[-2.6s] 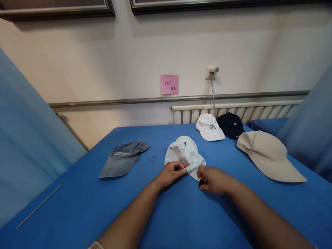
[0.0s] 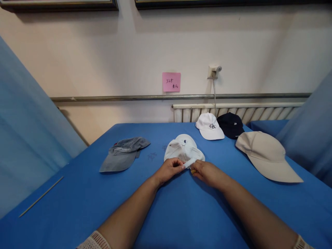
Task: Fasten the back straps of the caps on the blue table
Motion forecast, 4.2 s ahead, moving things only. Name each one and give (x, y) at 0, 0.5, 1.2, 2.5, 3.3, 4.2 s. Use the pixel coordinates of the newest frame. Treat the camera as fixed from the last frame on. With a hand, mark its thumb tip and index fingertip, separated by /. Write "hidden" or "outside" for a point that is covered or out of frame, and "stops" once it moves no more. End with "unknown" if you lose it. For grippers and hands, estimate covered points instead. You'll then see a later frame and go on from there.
left hand: (187, 168)/(182, 168) (181, 162)/(179, 161) (184, 164)/(183, 164) (186, 166)/(184, 167) (187, 166)/(184, 168) (188, 170)/(184, 171)
right hand: (195, 174)/(193, 173) (196, 161)/(197, 159) (193, 166)/(193, 163) (194, 166)/(193, 162) (193, 169)/(190, 165) (191, 172)/(188, 170)

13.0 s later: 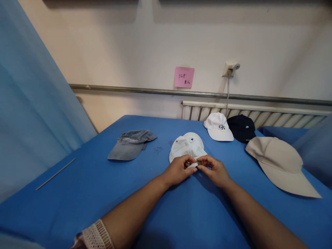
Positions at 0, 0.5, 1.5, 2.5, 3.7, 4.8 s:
left hand: (197, 169)/(197, 164) (195, 166)/(198, 163) (195, 169)/(196, 166) (194, 167)/(196, 166) (197, 169)/(194, 171) (192, 170)/(191, 170)

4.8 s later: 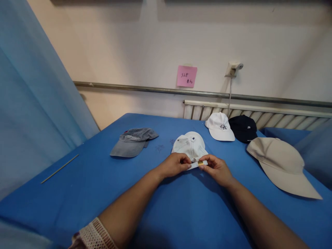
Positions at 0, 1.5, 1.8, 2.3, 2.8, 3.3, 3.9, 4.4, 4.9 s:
left hand: (193, 167)/(192, 167) (187, 163)/(192, 163) (194, 171)/(193, 169) (196, 167)/(194, 169) (198, 167)/(196, 166) (199, 167)/(194, 163) (190, 155)/(187, 157) (198, 164)/(196, 160) (198, 168)/(196, 170)
right hand: (199, 167)/(200, 161) (201, 165)/(200, 160) (200, 164)/(200, 160) (199, 166)/(199, 162) (198, 168)/(198, 164) (197, 170)/(193, 165) (211, 151)/(209, 159) (200, 161)/(199, 161) (200, 162)/(200, 163)

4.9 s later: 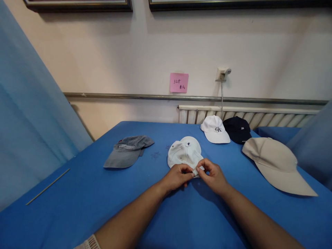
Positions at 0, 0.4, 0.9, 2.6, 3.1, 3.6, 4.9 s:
left hand: (196, 176)/(194, 177) (195, 175)/(192, 177) (194, 176)/(190, 173) (193, 179)/(190, 174) (194, 179)/(191, 174) (193, 174)/(192, 169) (193, 178)/(193, 175)
right hand: (198, 169)/(198, 170) (199, 169)/(200, 170) (204, 163)/(204, 168) unknown

